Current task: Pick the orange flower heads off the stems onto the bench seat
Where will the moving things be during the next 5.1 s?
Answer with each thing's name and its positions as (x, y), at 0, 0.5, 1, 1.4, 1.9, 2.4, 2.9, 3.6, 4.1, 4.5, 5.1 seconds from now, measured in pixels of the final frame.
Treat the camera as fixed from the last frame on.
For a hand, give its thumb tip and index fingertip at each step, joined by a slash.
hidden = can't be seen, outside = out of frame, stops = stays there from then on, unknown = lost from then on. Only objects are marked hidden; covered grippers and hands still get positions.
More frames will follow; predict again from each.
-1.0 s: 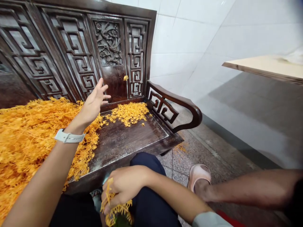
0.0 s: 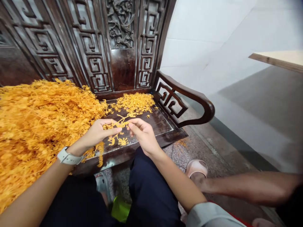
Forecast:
orange branching flower stem: (116, 129) (115, 130) (98, 125) (112, 131) (115, 136) (96, 125) (102, 127) (118, 130) (100, 128) (102, 129) (116, 133)
small orange flower head: hidden hidden hidden hidden (126, 136) (102, 191) (123, 63) hidden hidden hidden hidden
left hand: (123, 130)/(121, 129) (120, 122)/(118, 128) (101, 109)/(98, 116) (121, 119)/(118, 125) (130, 124)/(123, 127) (95, 105)/(93, 110) (105, 110)/(105, 114) (124, 123)/(121, 137) (100, 107)/(99, 119) (104, 108)/(104, 117) (121, 118)/(120, 127)
right hand: (128, 124)/(128, 123) (125, 127)/(126, 130) (116, 146)/(113, 149) (125, 126)/(125, 124) (127, 132)/(123, 137) (102, 202)/(99, 208) (139, 111)/(130, 109) (127, 120)/(130, 123) outside (143, 107)/(132, 112) (119, 129)/(123, 134)

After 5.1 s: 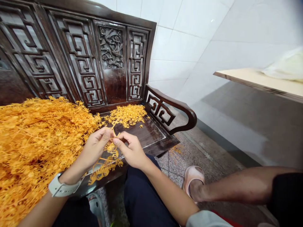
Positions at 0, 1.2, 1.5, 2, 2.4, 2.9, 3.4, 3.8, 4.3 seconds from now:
orange branching flower stem: (111, 145) (99, 125) (103, 131) (109, 133) (94, 131) (111, 132) (118, 146) (121, 142) (120, 135)
left hand: (114, 130)/(114, 139) (101, 113)/(97, 115) (105, 112)/(101, 115) (111, 122)/(110, 123) (94, 120)/(91, 121) (111, 124)/(108, 127) (121, 129)/(121, 132) (120, 128)/(120, 130) (121, 122)/(116, 126)
right hand: (113, 140)/(118, 146) outside (136, 114)/(130, 116) (116, 144)/(115, 148) (137, 212)/(129, 197) (121, 137)/(121, 132) (133, 131)/(128, 135) (124, 139)/(125, 137) (137, 133)/(135, 131)

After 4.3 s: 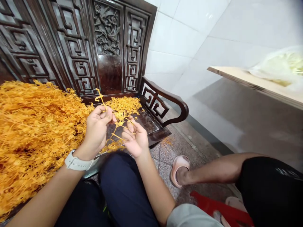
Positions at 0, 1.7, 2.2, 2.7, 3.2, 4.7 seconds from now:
orange branching flower stem: (115, 122) (82, 121) (96, 126) (90, 136) (98, 134) (104, 134)
left hand: (116, 109)/(111, 113) (82, 112)/(77, 112) (104, 114)/(106, 117) (90, 114)/(89, 115) (102, 116)/(101, 118) (111, 124)/(111, 124)

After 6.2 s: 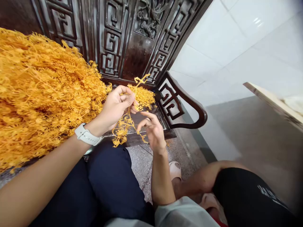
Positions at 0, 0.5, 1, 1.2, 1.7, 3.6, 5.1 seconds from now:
orange branching flower stem: (129, 113) (125, 121) (126, 119) (133, 113) (136, 112) (118, 107) (117, 99)
small orange flower head: (144, 139) (156, 188) (196, 4) hidden hidden hidden hidden
left hand: (138, 96)/(131, 95) (135, 102)/(129, 100) (142, 100)/(132, 100) (147, 98)/(135, 97) (153, 85)/(144, 83) (123, 91)/(121, 101) (116, 93)/(114, 99)
right hand: (149, 126)/(143, 114) (136, 171)/(144, 169) (170, 95)/(161, 89) (147, 114)/(148, 109) (144, 110)/(141, 111) (161, 113)/(153, 112) (176, 118)/(169, 129)

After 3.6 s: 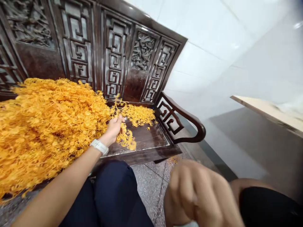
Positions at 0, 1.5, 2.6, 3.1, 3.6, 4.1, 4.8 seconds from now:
orange branching flower stem: (122, 126) (121, 119) (130, 131) (128, 126) (116, 120) (126, 126) (128, 128)
left hand: (126, 113)/(124, 121) (120, 114)/(119, 119) (136, 118)/(135, 123) (129, 116)/(128, 121) (113, 108)/(112, 114) (130, 109)/(131, 119) (128, 111)/(127, 120)
right hand: (153, 132)/(148, 130) (165, 135)/(162, 144) (142, 138)/(140, 142) (143, 152)/(141, 160) (175, 137)/(157, 149) (143, 132)/(144, 127) (146, 143)/(142, 144)

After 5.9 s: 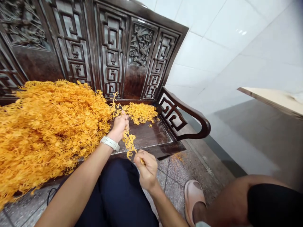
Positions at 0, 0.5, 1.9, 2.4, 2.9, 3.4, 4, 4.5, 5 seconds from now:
orange branching flower stem: (125, 128) (112, 123) (137, 131) (141, 135) (139, 133) (125, 126) (116, 119) (129, 130) (117, 118)
small orange flower head: hidden hidden hidden hidden (148, 146) (170, 143) (160, 92) hidden hidden
left hand: (125, 110)/(123, 116) (110, 105)/(109, 113) (140, 126)/(136, 126) (144, 127)/(136, 133) (136, 121)/(132, 126) (129, 117)/(122, 121) (122, 114)/(118, 119) (140, 125)/(134, 129) (124, 114)/(119, 120)

